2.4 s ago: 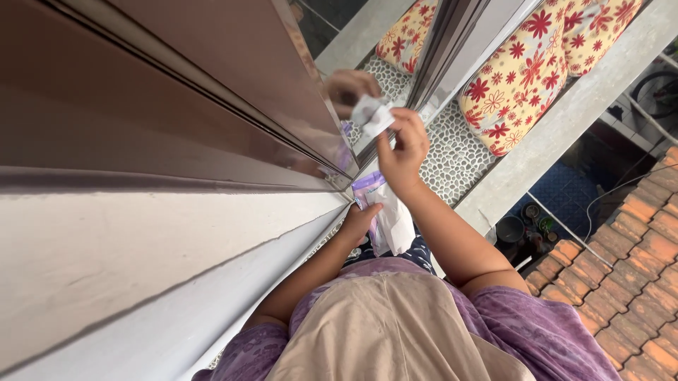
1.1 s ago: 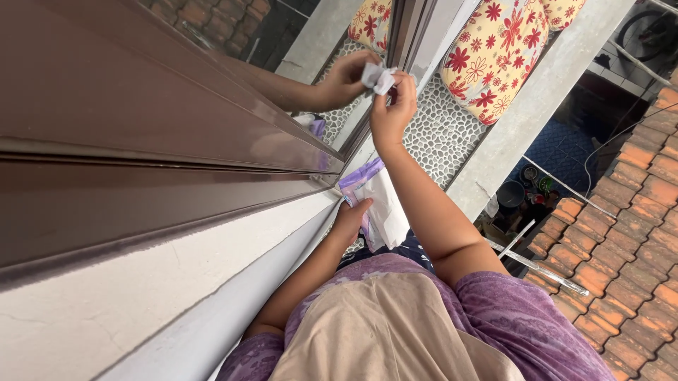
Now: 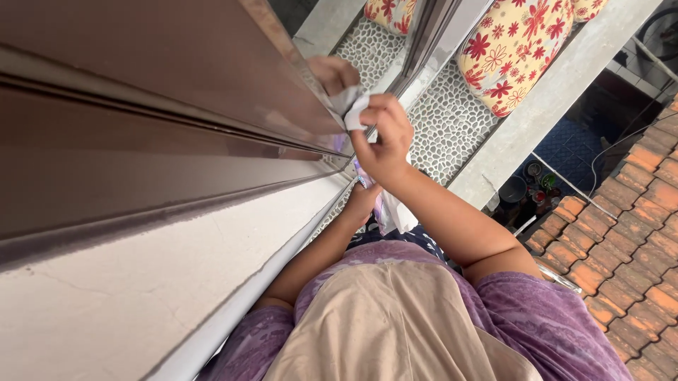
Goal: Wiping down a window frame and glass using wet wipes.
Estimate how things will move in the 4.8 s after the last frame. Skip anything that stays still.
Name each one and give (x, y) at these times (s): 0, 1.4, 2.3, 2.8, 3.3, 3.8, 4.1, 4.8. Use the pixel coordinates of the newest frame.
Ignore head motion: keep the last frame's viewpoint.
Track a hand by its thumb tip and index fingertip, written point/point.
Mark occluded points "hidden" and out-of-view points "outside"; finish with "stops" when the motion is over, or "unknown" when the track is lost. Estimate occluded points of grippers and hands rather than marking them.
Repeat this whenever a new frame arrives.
purple wet wipe pack with white tissues: (390, 207) (392, 209) (394, 190) (393, 194) (387, 196) (388, 199) (387, 192) (395, 196)
crumpled white wet wipe: (357, 113) (352, 153) (354, 128) (350, 141) (380, 119) (367, 132) (413, 76) (444, 62)
left hand: (385, 182)/(385, 175) (386, 183)/(382, 181) (383, 169)/(386, 159) (380, 174)/(385, 164) (382, 187)/(383, 184) (383, 186)/(383, 183) (382, 187)/(383, 181) (389, 190)/(390, 182)
right hand: (359, 118)/(363, 115) (354, 151)/(353, 149) (357, 135)/(354, 133) (351, 149)/(349, 149) (380, 119)/(378, 116) (373, 131)/(373, 129) (416, 82)/(416, 77) (445, 60)/(448, 60)

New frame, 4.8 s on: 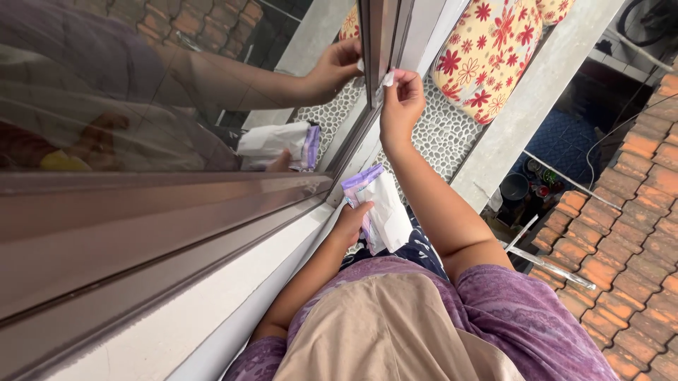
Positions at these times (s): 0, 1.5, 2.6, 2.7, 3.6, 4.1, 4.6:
purple wet wipe pack with white tissues: (379, 208) (379, 193) (400, 166) (400, 151) (478, 132) (484, 125) (481, 118)
crumpled white wet wipe: (389, 78) (297, 140) (467, 168) (475, 167) hidden hidden hidden
left hand: (371, 204)/(372, 195) (370, 194)/(370, 180) (392, 166)/(395, 154) (391, 151)/(394, 140) (478, 122)/(490, 128) (502, 102)/(485, 96) (350, 2)/outside
right hand: (389, 77)/(392, 76) (309, 142)/(299, 155) (474, 162)/(470, 163) (484, 161)/(480, 162) (478, 132)/(470, 118) (478, 126)/(483, 107) (473, 120)/(475, 103)

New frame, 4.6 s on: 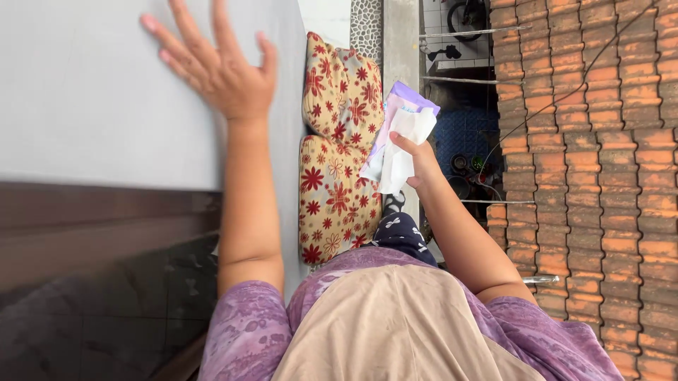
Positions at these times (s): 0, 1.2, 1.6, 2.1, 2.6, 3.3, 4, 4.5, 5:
purple wet wipe pack with white tissues: (400, 135) (289, 158) (294, 160) (337, 123) (342, 118) (304, 165) (273, 186) (258, 190) (246, 195)
left hand: (260, 43)/outside (197, 190)/(168, 179) (200, 216)/(155, 217) (278, 215)/(254, 223) (315, 139)/(304, 114) (291, 167)/(291, 148) (260, 188)/(277, 176) (245, 196)/(258, 181) (241, 196)/(242, 183)
right hand: (393, 137)/(393, 126) (279, 162)/(279, 147) (282, 163)/(284, 148) (332, 135)/(328, 122) (335, 127)/(329, 113) (311, 151)/(296, 146) (279, 183)/(267, 173) (280, 168)/(274, 166) (275, 145)/(268, 144)

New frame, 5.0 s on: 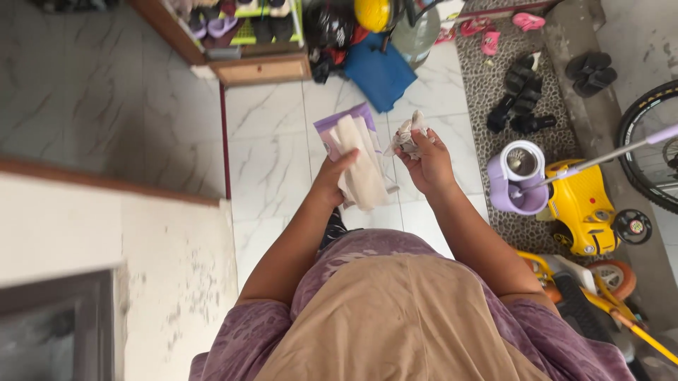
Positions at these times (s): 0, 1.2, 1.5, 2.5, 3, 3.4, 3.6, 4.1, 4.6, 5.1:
purple wet wipe pack with white tissues: (355, 156) (356, 199) (324, 192) (233, 161) (228, 160) (219, 160) (227, 175) outside stops
crumpled white wet wipe: (410, 137) (400, 138) (385, 146) (284, 97) (284, 84) (290, 87) (317, 106) (389, 208) (389, 260) (404, 237)
left hand: (353, 152)/(358, 144) (342, 170)/(327, 155) (311, 158)/(290, 150) (257, 136)/(214, 122) (256, 143)/(222, 128) (251, 138)/(222, 121) (258, 140)/(228, 120) (340, 211)/(333, 190) (356, 255)/(360, 243) (366, 214)/(368, 203)
right hand: (417, 130)/(410, 125) (416, 118)/(394, 125) (390, 130)/(379, 127) (296, 115)/(284, 81) (296, 99)/(291, 74) (299, 107)/(299, 80) (318, 113)/(320, 97) (415, 183)/(398, 198) (416, 236)/(394, 248) (420, 217)/(406, 215)

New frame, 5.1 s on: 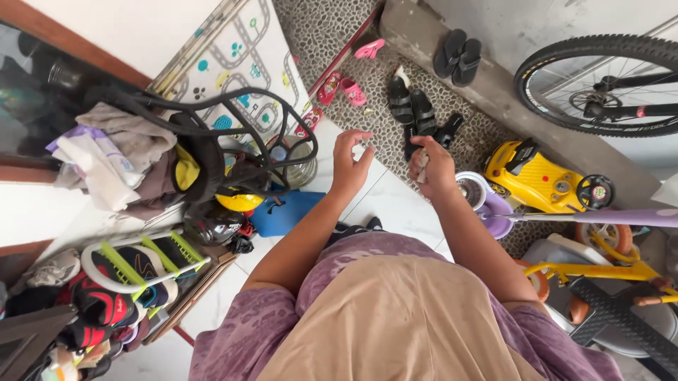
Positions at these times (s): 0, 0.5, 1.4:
crumpled white wet wipe: (422, 165) (420, 143) (392, 128)
left hand: (373, 149)/(370, 136) (383, 124)/(383, 114) (364, 111)/(367, 108)
right hand: (430, 137)/(415, 142) (423, 117)/(414, 117) (395, 126)/(397, 121)

